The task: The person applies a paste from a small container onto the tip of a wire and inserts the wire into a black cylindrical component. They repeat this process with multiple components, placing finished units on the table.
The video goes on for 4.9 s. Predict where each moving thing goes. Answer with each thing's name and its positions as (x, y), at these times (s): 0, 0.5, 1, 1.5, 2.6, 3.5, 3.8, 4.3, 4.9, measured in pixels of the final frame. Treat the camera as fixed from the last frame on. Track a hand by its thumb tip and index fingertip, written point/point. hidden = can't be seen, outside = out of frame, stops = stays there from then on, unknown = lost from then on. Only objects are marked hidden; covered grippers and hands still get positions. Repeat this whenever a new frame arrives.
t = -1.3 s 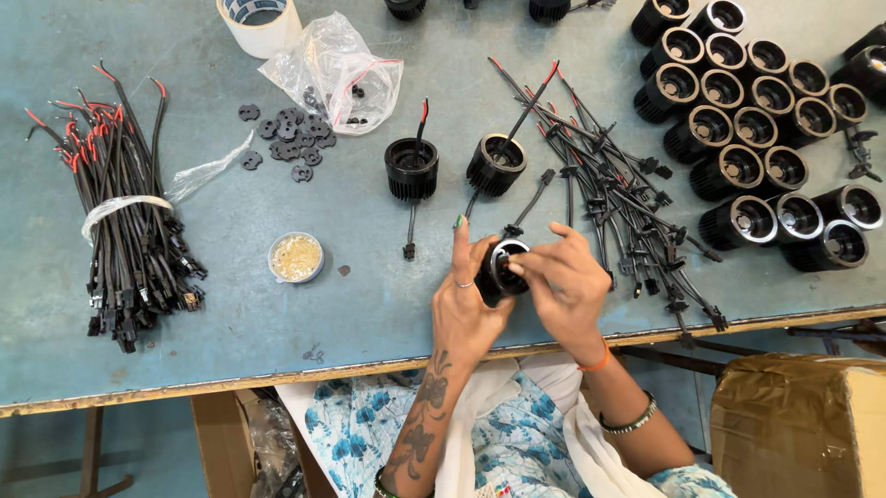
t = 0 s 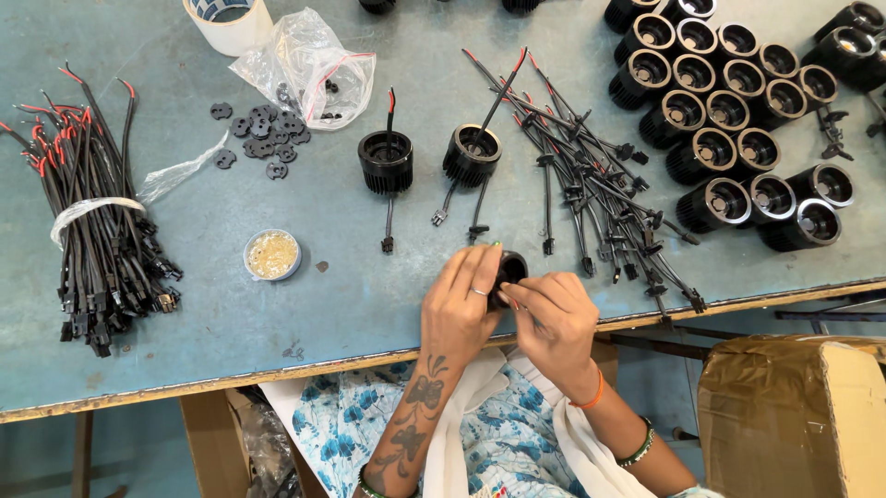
black cylindrical housing: (507, 275) (503, 269) (496, 263) (505, 245) (468, 260) stops
black wire with red tip and connector: (503, 286) (511, 287) (514, 272) (506, 238) (476, 227) (493, 227) (488, 223) (487, 212) (506, 208)
left hand: (493, 295)/(496, 245) (505, 293)/(491, 236) (507, 288)/(483, 227) (507, 271)/(496, 206) (458, 249)/(456, 244) (368, 382)/(358, 377) (355, 370)/(339, 365) (467, 346)/(467, 307) (435, 313)/(417, 291)
right hand: (512, 295)/(506, 285) (545, 304)/(547, 299) (524, 292)/(527, 262) (507, 245)/(506, 232) (484, 232)/(478, 228) (492, 235)/(491, 226) (488, 230)/(487, 224) (486, 215)/(489, 210) (509, 213)/(510, 208)

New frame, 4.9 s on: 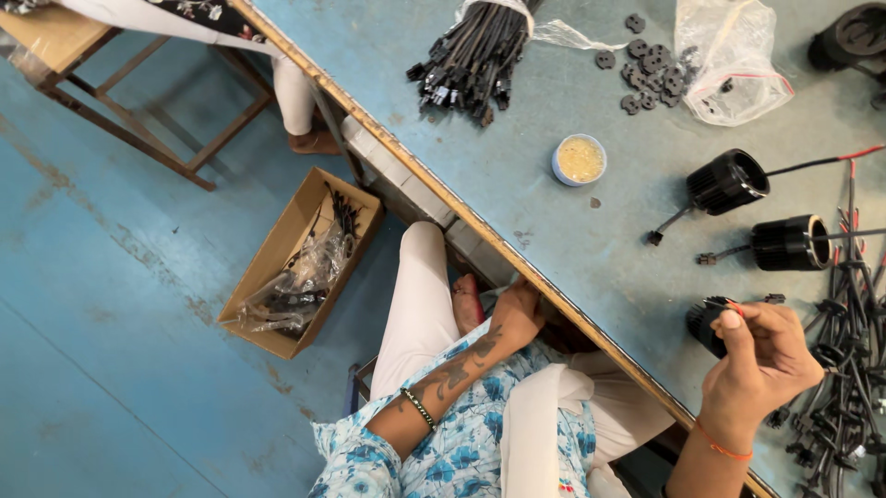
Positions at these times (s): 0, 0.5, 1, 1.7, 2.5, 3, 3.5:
black wire with red tip and connector: (728, 310) (732, 301) (720, 299) (728, 310) (718, 313) (702, 306) (688, 303)
left hand: (537, 310)/(541, 282) (541, 297)/(541, 264) (547, 303)/(548, 277) (541, 308)/(542, 277) (377, 248)/(383, 217) (464, 267)/(466, 261) (466, 244)/(472, 219)
right hand: (726, 315)/(732, 314) (731, 306)/(735, 306) (716, 303)/(723, 300) (723, 314)/(730, 311) (714, 318)/(720, 316) (699, 309)/(703, 307) (674, 301)/(681, 295)

